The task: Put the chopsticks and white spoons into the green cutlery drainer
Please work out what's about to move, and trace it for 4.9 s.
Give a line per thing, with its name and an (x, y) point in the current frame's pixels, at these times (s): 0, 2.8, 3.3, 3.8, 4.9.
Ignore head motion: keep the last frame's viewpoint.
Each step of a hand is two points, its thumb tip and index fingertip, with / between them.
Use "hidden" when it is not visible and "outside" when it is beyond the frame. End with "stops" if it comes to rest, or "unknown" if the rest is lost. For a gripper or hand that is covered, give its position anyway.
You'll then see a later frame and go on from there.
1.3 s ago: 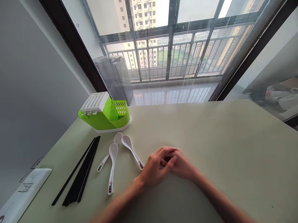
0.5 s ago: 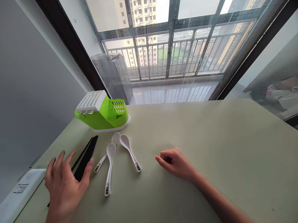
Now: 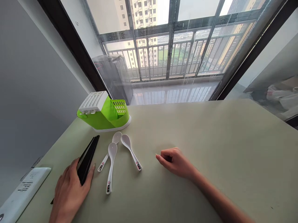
bunch of black chopsticks: (85, 164) (82, 165) (77, 168) (79, 160) (176, 159)
left hand: (91, 165)/(78, 158) (84, 171)/(84, 175) (80, 169)/(78, 167) (88, 158)/(90, 159) (181, 167)/(180, 154)
right hand: (158, 156)/(172, 161) (158, 156)/(172, 162) (158, 156)/(172, 162) (158, 156)/(172, 162) (173, 136)/(179, 124)

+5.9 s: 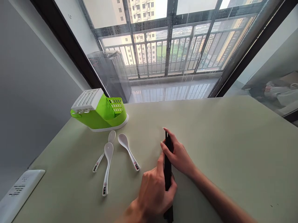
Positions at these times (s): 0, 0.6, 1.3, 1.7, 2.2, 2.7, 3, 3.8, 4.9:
bunch of black chopsticks: (168, 172) (164, 172) (164, 175) (164, 179) (163, 183) stops
white spoon: (103, 155) (103, 155) (103, 155) (103, 155) (103, 155) (103, 155) (103, 155) (105, 150) (115, 152)
white spoon: (108, 167) (108, 167) (108, 167) (108, 167) (108, 167) (108, 155) (106, 165) (106, 159) (114, 155)
left hand: (169, 177)/(165, 150) (164, 176)/(163, 152) (164, 172)/(162, 155) (166, 174)/(163, 154) (131, 160)/(128, 149) (110, 169)/(114, 156) (102, 170)/(94, 154) (105, 163)/(99, 153) (110, 166)/(113, 156)
right hand: (163, 144)/(163, 129) (161, 144)/(161, 132) (162, 145)/(158, 139) (162, 145)/(158, 141) (163, 145)/(159, 144) (163, 145)/(159, 144) (163, 145)/(159, 144) (163, 145)/(159, 144) (165, 144)/(162, 145)

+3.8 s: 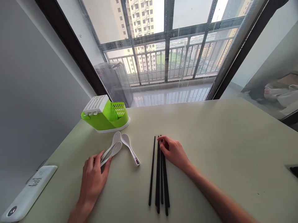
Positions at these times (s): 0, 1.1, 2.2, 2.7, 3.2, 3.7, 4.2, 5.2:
white spoon: (110, 148) (118, 149) (155, 168) (165, 165) (157, 157) (161, 164) (159, 164) (157, 167)
white spoon: (110, 156) (118, 151) (149, 169) (164, 165) (157, 157) (162, 162) (160, 162) (159, 165)
white spoon: (130, 149) (130, 149) (130, 149) (130, 149) (134, 154) (136, 152) (136, 156) (149, 162)
left hand: (110, 159)/(105, 151) (115, 161)/(117, 153) (145, 173)/(148, 184) (135, 152)/(132, 138) (138, 156)/(134, 141) (136, 154)/(137, 145) (138, 159)/(138, 147) (150, 167)/(148, 160)
right hand: (161, 143)/(158, 143) (163, 142)/(161, 143) (142, 175)/(141, 162) (171, 144)/(168, 143) (160, 134)/(157, 132) (161, 139)/(157, 142) (159, 139)/(156, 142) (155, 147)/(155, 151)

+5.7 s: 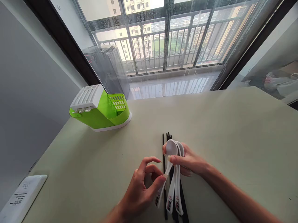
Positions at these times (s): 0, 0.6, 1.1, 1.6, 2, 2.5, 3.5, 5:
white spoon: (175, 177) (187, 158) (198, 151) (199, 154) (197, 154) (192, 156) (191, 169) (185, 155)
white spoon: (178, 177) (191, 158) (201, 151) (202, 154) (200, 154) (195, 156) (196, 164) (179, 153)
white spoon: (168, 170) (189, 157) (199, 149) (197, 152) (194, 152) (190, 154) (191, 160) (173, 155)
left hand: (164, 175)/(161, 164) (157, 168)/(158, 163) (157, 168)/(158, 163) (157, 167)/(158, 163) (157, 167)/(158, 163) (158, 168)/(159, 164) (159, 170)/(160, 165) (87, 134)/(72, 134)
right hand: (168, 158)/(166, 156) (190, 131)/(186, 144) (197, 127)/(198, 140) (189, 134)/(198, 151) (186, 135)/(196, 146) (184, 136)/(184, 137) (182, 138)/(176, 133) (189, 126)/(186, 127)

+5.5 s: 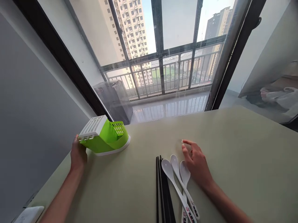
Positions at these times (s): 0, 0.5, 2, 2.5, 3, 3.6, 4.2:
right hand: (184, 146)/(182, 143) (184, 145)/(181, 139) (184, 155)/(184, 162) unknown

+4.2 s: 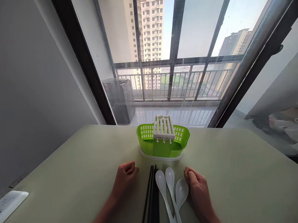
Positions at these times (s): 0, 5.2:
left hand: (136, 169)/(127, 174) (120, 171)/(115, 175)
right hand: (186, 174)/(190, 182) (151, 200)/(152, 201)

